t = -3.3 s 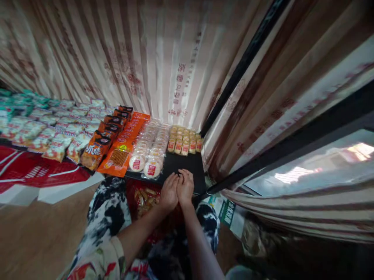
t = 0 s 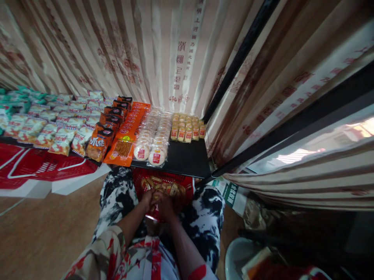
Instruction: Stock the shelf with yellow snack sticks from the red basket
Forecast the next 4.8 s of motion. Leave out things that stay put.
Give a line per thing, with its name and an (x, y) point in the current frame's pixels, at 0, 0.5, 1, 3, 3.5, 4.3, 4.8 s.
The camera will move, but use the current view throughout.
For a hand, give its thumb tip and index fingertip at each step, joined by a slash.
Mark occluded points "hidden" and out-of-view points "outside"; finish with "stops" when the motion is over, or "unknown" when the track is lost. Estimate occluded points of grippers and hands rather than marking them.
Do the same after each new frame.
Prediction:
yellow snack stick packet: hidden (157, 195) (159, 195) (167, 192) (169, 191) (181, 175) (188, 161)
left hand: (155, 189)/(157, 192) (160, 188)/(158, 188) (159, 188)/(158, 186) (160, 204)/(167, 202) (163, 199)/(165, 192) (178, 182)/(178, 176) (182, 167)/(185, 162)
right hand: (159, 200)/(152, 195) (162, 204)/(154, 204) (166, 202)/(159, 204) (167, 198)/(162, 199) (170, 193)/(168, 189) (183, 183)/(183, 176) (190, 169)/(190, 162)

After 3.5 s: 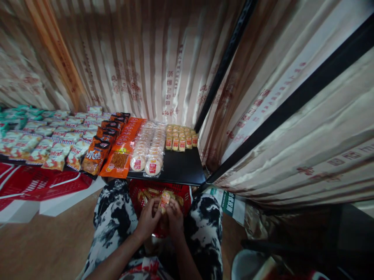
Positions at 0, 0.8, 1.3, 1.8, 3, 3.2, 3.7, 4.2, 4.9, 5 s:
yellow snack stick packet: (165, 201) (176, 184) (181, 170) (185, 165) (191, 151) (192, 150) (190, 147) stops
left hand: (160, 210)/(162, 202) (174, 191)/(173, 185) (177, 176)/(179, 171) (180, 170)/(184, 164) (186, 161)/(191, 153) stops
right hand: (167, 203)/(165, 199) (178, 192)/(178, 184) (185, 177)/(185, 170) (190, 169)/(189, 164) (195, 155)/(195, 150) (195, 153)/(196, 148) (194, 151)/(195, 146) (194, 150)/(193, 148) stops

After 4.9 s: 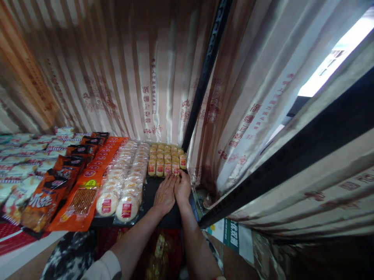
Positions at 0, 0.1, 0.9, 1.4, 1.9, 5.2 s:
left hand: (174, 189)/(177, 177) (174, 189)/(177, 177) (176, 191)/(179, 183) (173, 211)/(174, 200) (156, 244)/(161, 230) (117, 276)/outside
right hand: (180, 177)/(178, 171) (180, 178)/(178, 171) (181, 184)/(177, 177) (176, 201)/(170, 193) (159, 236)/(150, 226) (142, 263)/(142, 256)

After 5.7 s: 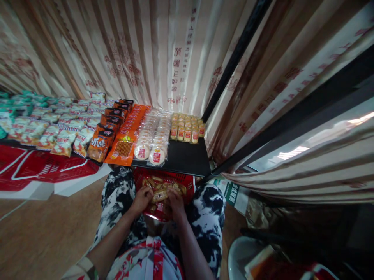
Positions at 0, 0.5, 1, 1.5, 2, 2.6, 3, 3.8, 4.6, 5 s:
yellow snack stick packet: (160, 197) (159, 197) (161, 198) (163, 198) (165, 200) (170, 193) (171, 190) (182, 176) (194, 156) (200, 149)
left hand: (151, 195)/(152, 198) (151, 192)/(153, 194) (152, 192)/(156, 193) (153, 192)/(157, 192) (157, 191)/(160, 191) (168, 188)/(165, 187) (171, 186)/(166, 183) (181, 174)/(178, 172) (189, 158)/(190, 154) (191, 157)/(196, 151)

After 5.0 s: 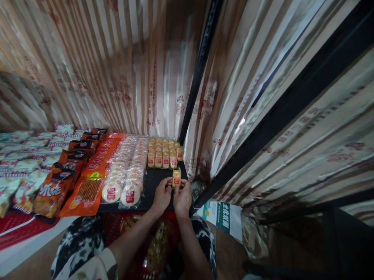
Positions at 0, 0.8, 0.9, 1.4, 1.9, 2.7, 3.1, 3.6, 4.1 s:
yellow snack stick packet: (176, 177) (181, 166) (181, 166) (181, 162) stops
left hand: (169, 188)/(174, 180) (178, 176)/(182, 171) (178, 175)/(183, 171) (178, 173)/(182, 169) (177, 172)/(179, 168) (177, 172)/(179, 168) (176, 173)/(179, 169) (176, 175)/(180, 172) (172, 188)/(178, 183)
right hand: (179, 184)/(179, 181) (181, 176)/(181, 169) (181, 175)/(182, 168) (180, 173)/(183, 166) (181, 172)/(183, 163) (179, 173)/(180, 162) (179, 173)/(180, 162) (180, 176)/(179, 164) (176, 187)/(174, 176)

